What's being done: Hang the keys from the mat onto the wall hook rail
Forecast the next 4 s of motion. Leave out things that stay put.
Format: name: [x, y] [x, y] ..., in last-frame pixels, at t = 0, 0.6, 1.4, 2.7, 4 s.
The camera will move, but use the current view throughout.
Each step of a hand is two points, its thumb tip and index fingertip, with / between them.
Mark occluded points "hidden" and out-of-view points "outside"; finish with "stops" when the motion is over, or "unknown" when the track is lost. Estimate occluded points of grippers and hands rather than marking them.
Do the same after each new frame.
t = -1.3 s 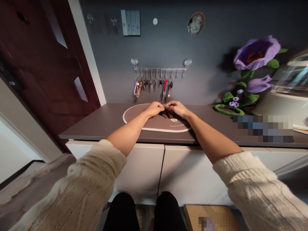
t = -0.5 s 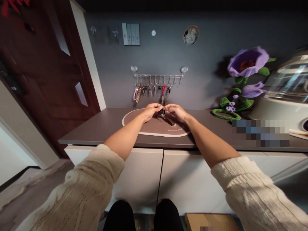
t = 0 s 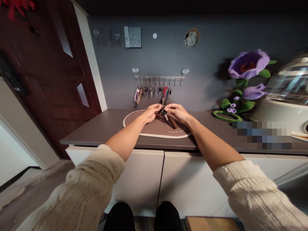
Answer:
keys with dark brown leather strap: [167, 116] [168, 117] [170, 115] [176, 94] [175, 97]
right hand: [166, 109]/[166, 109] [167, 105]/[167, 107] [171, 103]/[171, 105] [179, 83]/[180, 84] [179, 88]/[177, 89]

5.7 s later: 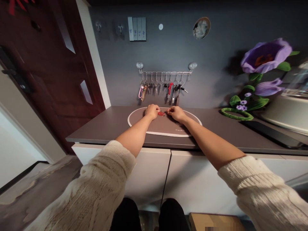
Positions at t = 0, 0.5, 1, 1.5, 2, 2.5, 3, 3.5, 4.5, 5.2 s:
keys with red tag: [162, 114] [163, 112] [164, 109] [166, 108] [170, 106] [184, 97] [190, 86] [190, 89] [189, 85] [189, 85]
left hand: [159, 111]/[161, 111] [161, 108]/[163, 109] [164, 105]/[165, 104] [167, 103]/[166, 103] [168, 104]/[167, 103] [168, 107]/[167, 110] [169, 108]/[167, 111] [168, 108]/[167, 111] [152, 114]/[139, 89] [147, 113]/[136, 94]
right hand: [168, 113]/[167, 113] [168, 111]/[167, 112] [166, 107]/[166, 107] [167, 103]/[168, 105] [172, 101]/[172, 103] [184, 90]/[185, 93] [192, 80]/[191, 81] [190, 85]/[190, 85] [171, 108]/[180, 90] [174, 109]/[178, 96]

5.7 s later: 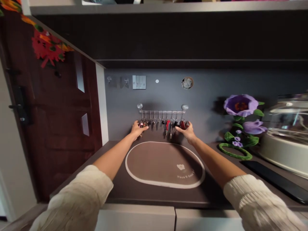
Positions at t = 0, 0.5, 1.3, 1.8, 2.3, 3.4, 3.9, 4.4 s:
keys with dark brown leather strap: [176, 126] [174, 125] [177, 116] [175, 156] [174, 158] [174, 158] hidden hidden
keys with red tag: [182, 124] [179, 124] [181, 111] [174, 162] [163, 162] stops
keys with tan strap: [141, 127] [148, 125] [148, 116] [148, 152] hidden hidden hidden hidden
keys with pink loop: [139, 124] [145, 123] [144, 113] [150, 149] [150, 153] hidden hidden hidden
keys with red strap: [167, 126] [167, 125] [173, 118] [176, 162] [178, 164] hidden hidden hidden
black-headed key: [163, 123] [163, 123] [163, 123] [163, 123] hidden [159, 152] hidden hidden
small silver keys: [158, 124] [158, 124] [158, 124] [158, 124] hidden [155, 150] hidden hidden
bunch of metal keys: [149, 124] [153, 127] [152, 119] [153, 151] [152, 152] [150, 158] stops
right hand: [176, 127]/[188, 121] [167, 123]/[183, 121] [173, 111]/[178, 108] [170, 150]/[169, 142] unknown

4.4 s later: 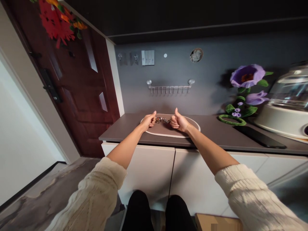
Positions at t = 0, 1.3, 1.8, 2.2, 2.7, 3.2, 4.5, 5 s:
keys with tan strap: hidden hidden hidden hidden hidden hidden [158, 116] [158, 104]
left hand: [156, 110]/[153, 120] [161, 116]/[162, 115] [160, 111]/[159, 112] [160, 111]/[160, 112] [160, 112]/[161, 113] [162, 112]/[163, 113] [158, 106]/[158, 108] [149, 106]/[149, 111]
right hand: [176, 108]/[176, 120] [168, 113]/[166, 111] [165, 114]/[164, 112] [162, 115]/[162, 115] [165, 110]/[165, 113] [165, 110]/[164, 111] [162, 107]/[163, 108] [161, 97]/[162, 98]

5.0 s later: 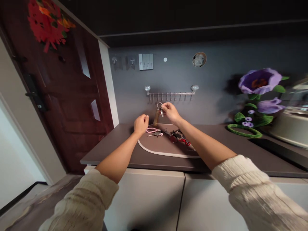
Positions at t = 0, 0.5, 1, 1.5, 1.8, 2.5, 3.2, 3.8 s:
keys with tan strap: [158, 114] [151, 109] [148, 107] [149, 109] stops
keys with pink loop: [153, 131] [153, 131] [153, 131] [153, 131] [153, 131] [153, 131] [160, 131] [158, 129]
left hand: [148, 115]/[148, 121] [146, 117]/[146, 122] [145, 117]/[146, 121] [145, 116]/[146, 120] [146, 117]/[146, 121] [156, 125]/[157, 127] [158, 130]/[158, 131] [157, 124]/[156, 125]
right hand: [161, 105]/[162, 106] [154, 101]/[155, 103] [151, 100]/[150, 101] [152, 102]/[152, 103] [153, 103]/[153, 104] [165, 120]/[164, 118] [166, 129]/[163, 129] [164, 128]/[162, 126]

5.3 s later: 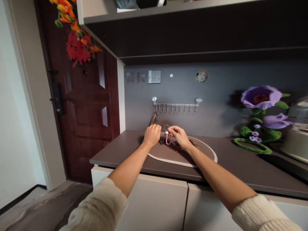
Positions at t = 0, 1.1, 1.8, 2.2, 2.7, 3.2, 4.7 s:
keys with pink loop: [167, 137] [161, 117] stops
right hand: [168, 129]/[168, 130] [163, 111]/[162, 111] [161, 113]/[160, 113] [162, 114]/[161, 114] [166, 114]/[164, 113] [169, 132]/[168, 131] [166, 139]/[164, 139]

